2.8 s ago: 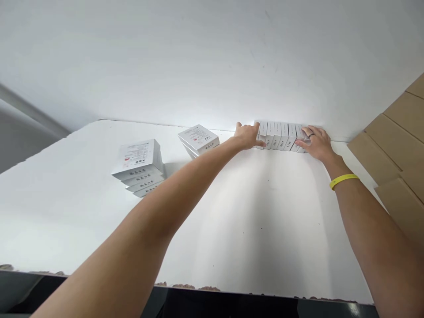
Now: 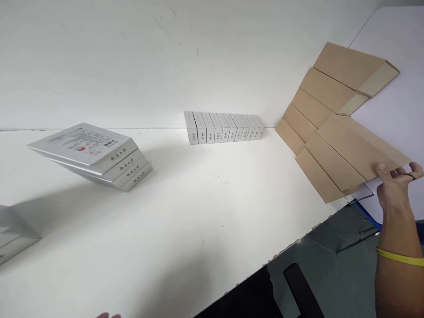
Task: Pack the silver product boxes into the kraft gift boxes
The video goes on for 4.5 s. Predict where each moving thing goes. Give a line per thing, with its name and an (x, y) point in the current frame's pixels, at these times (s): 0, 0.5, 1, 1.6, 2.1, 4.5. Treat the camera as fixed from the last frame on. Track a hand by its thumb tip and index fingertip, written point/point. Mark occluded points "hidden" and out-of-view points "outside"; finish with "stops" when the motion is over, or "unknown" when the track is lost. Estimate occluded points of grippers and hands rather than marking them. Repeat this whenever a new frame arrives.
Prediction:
kraft gift box: (363, 146) (294, 186) (219, 241) (237, 235) (236, 209) (236, 209)
silver product box: outside outside outside outside outside (193, 223)
right hand: (368, 162)/(396, 156) (308, 215)/(337, 180) (255, 257)/(272, 239) (252, 256)/(270, 238) (283, 248)/(282, 235) (300, 260)/(289, 265)

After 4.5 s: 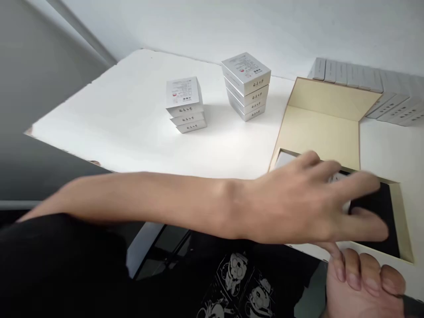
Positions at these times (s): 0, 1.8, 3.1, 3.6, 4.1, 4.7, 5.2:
silver product box: (291, 163) (285, 220) hidden hidden hidden hidden hidden
silver product box: (184, 96) (328, 174) (296, 197) stops
silver product box: (187, 117) (187, 117) (183, 103) (170, 94) (418, 220) (351, 220) (351, 220)
silver product box: (191, 126) (191, 126) (191, 126) (191, 126) (191, 126) (191, 126) (188, 101)
left hand: (350, 242)/(342, 210) (366, 210)/(356, 158) (208, 126)/(174, 104) (179, 99)/(147, 89) outside (222, 122)/(203, 97) (184, 95)/(155, 90)

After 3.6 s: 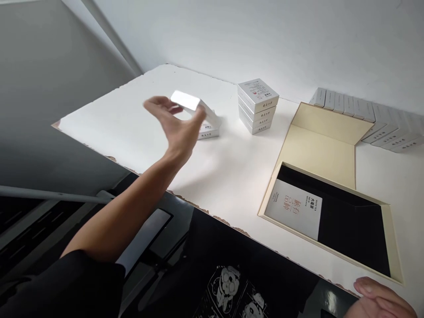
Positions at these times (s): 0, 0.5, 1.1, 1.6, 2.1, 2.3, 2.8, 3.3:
silver product box: (294, 208) (294, 208) (294, 208) (294, 208) (294, 208) (294, 208) (303, 212) (306, 217)
silver product box: (193, 107) (404, 238) (346, 236) (346, 236) hidden hidden hidden hidden
silver product box: (208, 131) (208, 131) (208, 131) (209, 114) (376, 240) (346, 216) (366, 227) (347, 231)
left hand: (200, 112)/(177, 102) (415, 266)/(407, 221) (234, 134)/(220, 111) (205, 109)/(181, 103) (378, 248)/(401, 211) (387, 265)/(389, 227) (308, 243)/(320, 202) (293, 232)/(316, 213)

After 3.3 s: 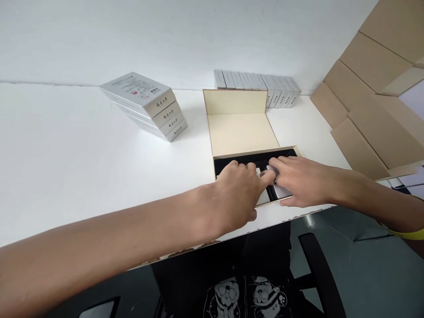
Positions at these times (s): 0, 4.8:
kraft gift box: (250, 155) outside
left hand: (249, 210)/(259, 182) outside

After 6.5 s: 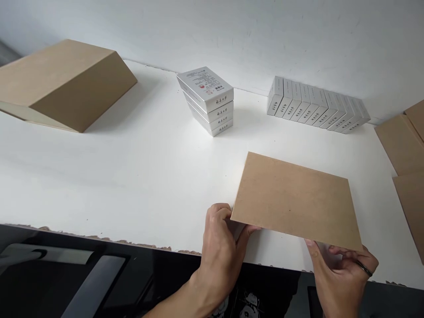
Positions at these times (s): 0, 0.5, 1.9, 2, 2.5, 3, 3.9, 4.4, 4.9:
kraft gift box: (297, 201) (298, 203) (291, 168) (291, 168) (296, 176) (305, 198) (312, 219) (307, 189) (307, 189)
left hand: (249, 217)/(237, 214) (248, 218)/(233, 218) outside outside (251, 187)/(242, 166) (259, 240)/(242, 217) (254, 244)/(248, 252) outside/(261, 314) (209, 194)/(212, 174)

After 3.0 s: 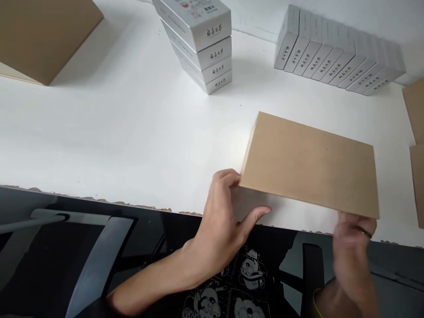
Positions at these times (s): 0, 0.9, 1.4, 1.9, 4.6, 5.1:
kraft gift box: (311, 165) (323, 181) (321, 147) stops
stack of four silver boxes: (197, 42) (197, 42) (197, 42) (197, 42) (202, 51) (205, 56)
left hand: (262, 202)/(243, 178) (257, 204)/(251, 211) (230, 290)/(262, 264) (202, 148)/(202, 112) (196, 52)/(236, 34) (221, 49)/(231, 32)

